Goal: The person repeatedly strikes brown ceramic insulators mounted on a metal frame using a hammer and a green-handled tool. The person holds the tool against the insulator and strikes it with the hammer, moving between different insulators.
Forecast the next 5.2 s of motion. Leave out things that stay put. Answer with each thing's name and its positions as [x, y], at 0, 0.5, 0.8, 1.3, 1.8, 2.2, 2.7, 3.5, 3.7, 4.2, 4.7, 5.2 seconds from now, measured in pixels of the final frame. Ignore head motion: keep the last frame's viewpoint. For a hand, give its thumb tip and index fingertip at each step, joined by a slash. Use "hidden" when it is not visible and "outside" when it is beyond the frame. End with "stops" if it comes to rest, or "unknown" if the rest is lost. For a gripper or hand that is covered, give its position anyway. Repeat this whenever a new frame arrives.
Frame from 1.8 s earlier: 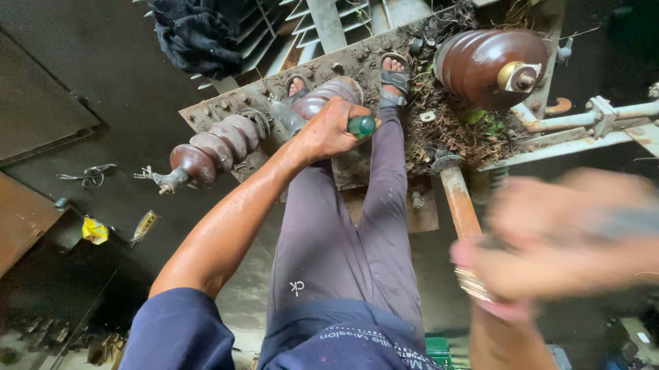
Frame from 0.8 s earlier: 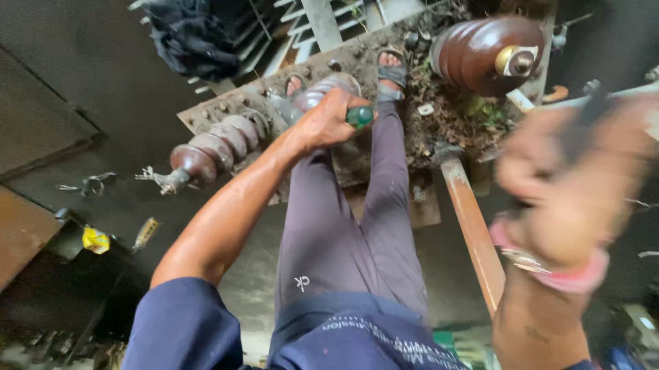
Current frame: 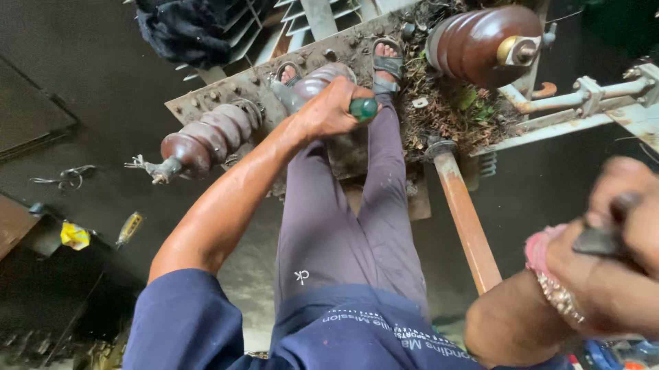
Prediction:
green-handled screwdriver: [360, 108] [357, 105] [357, 105] [350, 105] [352, 100] [356, 104] [323, 76] [285, 138] [324, 88] [364, 86] [360, 79] [353, 86]
steel chisel with flared head: [618, 242] [596, 158] [453, 119] [380, 110] [558, 127] [594, 231] [593, 253] [370, 226] [381, 222] [395, 215] [407, 205] [426, 164]
left hand: [366, 110]/[355, 112] [369, 108]/[357, 110] [372, 108]/[355, 109] [367, 108]/[353, 109] [361, 108]/[352, 108] [360, 109]/[357, 109] [361, 69]/[328, 83] [309, 133]/[302, 122] [364, 101]/[328, 96] [393, 94]/[356, 96] [388, 89]/[364, 89] [377, 77]/[349, 91]
right hand: [623, 188]/[551, 184] [609, 196]/[538, 166] [486, 156]/[437, 163] [434, 115]/[402, 149] [548, 156]/[479, 170] [631, 193]/[541, 189] [624, 252]/[531, 237] [384, 228]/[370, 256] [393, 227]/[377, 251] [410, 220]/[392, 242] [420, 210]/[399, 235] [448, 173]/[419, 198]

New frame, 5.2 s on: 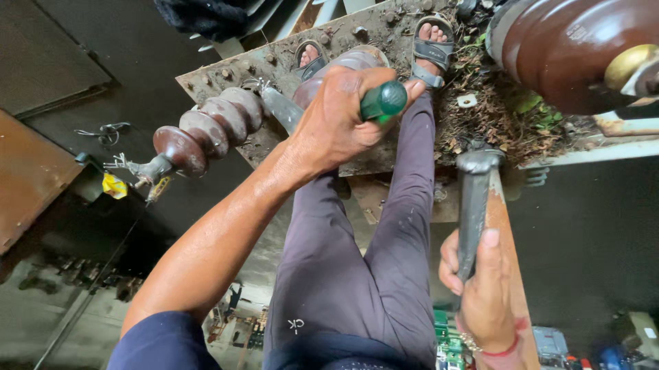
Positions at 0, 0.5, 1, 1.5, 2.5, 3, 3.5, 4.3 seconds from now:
green-handled screwdriver: [381, 103] [390, 123] [380, 112] [373, 114] [378, 124] [367, 132] [265, 62] [386, 148]
steel chisel with flared head: [473, 214] [481, 164] [601, 246] outside outside [511, 184] [555, 226] [521, 234]
left hand: [419, 95]/[375, 108] [413, 110]/[391, 115] [391, 113]/[382, 108] [405, 110]/[367, 118] [401, 123]/[377, 122] [396, 132]/[370, 131] [330, 46]/[302, 85] [419, 139]/[373, 140]
right hand: [504, 238]/[455, 257] [557, 203]/[494, 250] outside/[581, 278] [601, 225]/[510, 246] [465, 195]/[459, 176] [446, 201]/[418, 228] [585, 262]/[505, 278] [552, 265]/[486, 286]

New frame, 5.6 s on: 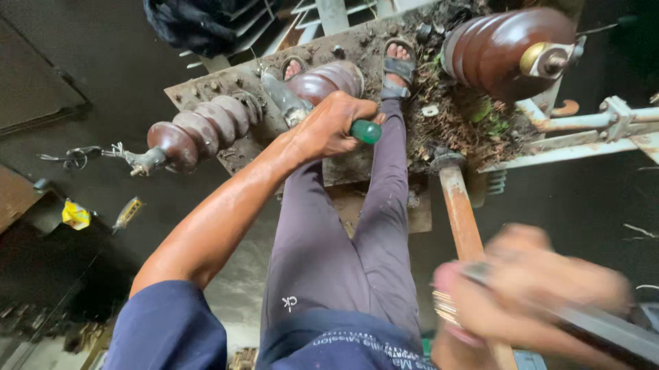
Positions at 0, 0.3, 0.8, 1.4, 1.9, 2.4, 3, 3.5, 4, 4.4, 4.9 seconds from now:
green-handled screwdriver: [361, 131] [345, 134] [347, 139] [331, 143] [357, 134] [365, 136] [364, 136] [362, 144] [341, 138] [345, 148] [346, 165]
steel chisel with flared head: [582, 321] [527, 185] [461, 210] [441, 217] [442, 191] [583, 343] [597, 238] [398, 157] [466, 138] [459, 169] [464, 210]
left hand: [374, 125]/[363, 120] [374, 129]/[344, 123] [381, 148]/[341, 137] [361, 144]/[327, 157] [389, 127]/[351, 131] [380, 128]/[358, 129] [380, 133]/[359, 131] [380, 135]/[361, 135] [385, 159]/[375, 145] [393, 170]/[395, 153] [391, 189]/[389, 184]
right hand: [532, 241]/[456, 247] [518, 215]/[456, 233] [481, 233]/[430, 253] [462, 230]/[416, 252] [469, 223]/[422, 244] [601, 310]/[510, 269] [519, 252]/[457, 234] [426, 174]/[393, 191] [378, 150]/[403, 171] [390, 160]/[412, 181] [387, 197]/[406, 217]

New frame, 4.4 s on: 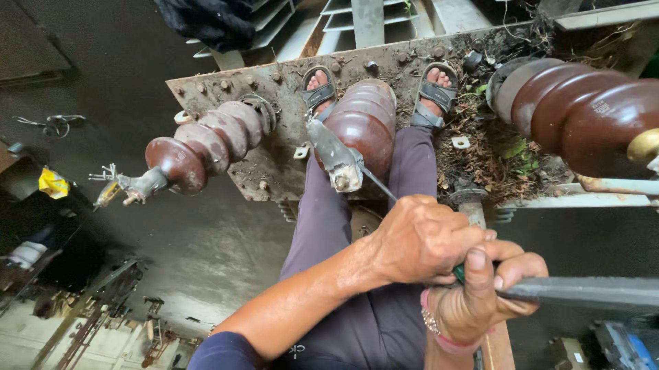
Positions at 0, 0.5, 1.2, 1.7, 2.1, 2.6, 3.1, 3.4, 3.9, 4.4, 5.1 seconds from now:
green-handled screwdriver: [409, 216] [402, 232] [398, 238] [400, 237] [394, 243] [423, 209] [404, 232] [395, 236] [385, 231] [439, 173] [382, 233]
steel chisel with flared head: [582, 292] [574, 338] [546, 346] [555, 319] [520, 336] [587, 261] [542, 281] [520, 293] [481, 271] [606, 150] [486, 279]
left hand: [470, 257]/[479, 239] [461, 275]/[458, 268] [455, 276]/[455, 269] [453, 276]/[462, 262] [438, 281]/[439, 272] [488, 231]/[491, 219] [454, 261]/[451, 253] [447, 264]/[446, 256] [420, 266]/[414, 254] [500, 171]/[507, 163] [418, 273]/[412, 266]
right hand: [477, 252]/[498, 279] [463, 293]/[479, 315] [454, 295]/[466, 315] [451, 285]/[457, 306] [443, 289]/[450, 308] [507, 229]/[515, 252] [469, 260]/[477, 281] [456, 266]/[459, 287] [451, 260]/[443, 267] [535, 140]/[536, 164] [440, 254]/[445, 280]

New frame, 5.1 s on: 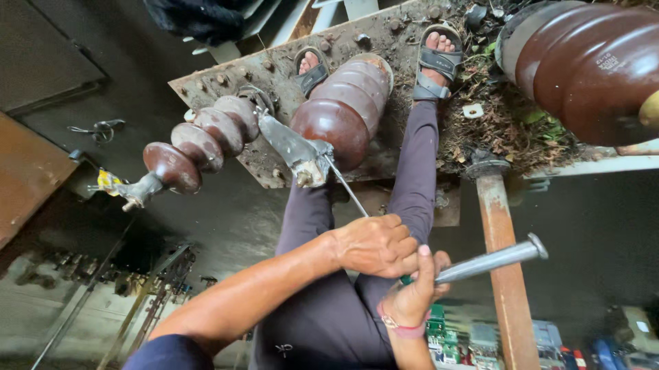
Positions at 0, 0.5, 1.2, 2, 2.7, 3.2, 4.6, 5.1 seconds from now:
green-handled screwdriver: [371, 221] [378, 218] [385, 210] [378, 240] [275, 179] [269, 138] [151, 182] [191, 176]
steel chisel with flared head: [484, 263] [452, 197] [474, 173] [487, 231] [448, 226] [446, 221] [466, 217] [461, 217]
left hand: [407, 260]/[401, 253] [402, 254]/[394, 247] [421, 234]/[416, 228] [411, 267]/[407, 261] [293, 161]/[299, 147] [293, 133]/[306, 112] [129, 186]/[191, 176] [189, 194]/[207, 165]
right hand: [434, 239]/[440, 266] [401, 227]/[422, 241] [420, 206]/[436, 216] [419, 238]/[434, 258] [416, 250]/[432, 264] [419, 249]/[437, 267] [434, 254]/[460, 270] [436, 252]/[466, 270]

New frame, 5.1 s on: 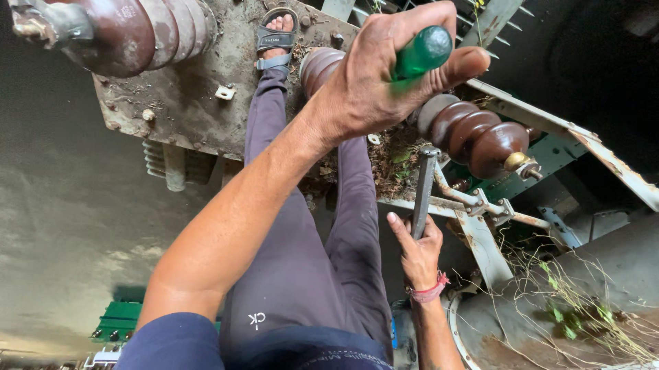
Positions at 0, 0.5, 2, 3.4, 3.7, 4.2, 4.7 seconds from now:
green-handled screwdriver: [420, 56] [427, 70] [420, 82] [422, 54] [422, 55] [414, 57] [415, 59]
steel chisel with flared head: [422, 195] [436, 195] [510, 191] [443, 124] [604, 272] [436, 110] [550, 150]
left hand: [479, 69]/[433, 56] [469, 85]/[424, 74] [459, 117]/[418, 85] [453, 55]/[436, 41] [446, 59]/[431, 50] [449, 61]/[420, 62] [447, 65]/[424, 67]
right hand: [396, 218]/[410, 234] [407, 217]/[419, 233] [515, 248]/[456, 231] [488, 174]/[452, 206] [531, 203]/[463, 218] [501, 138]/[459, 184] [563, 195]/[488, 215]

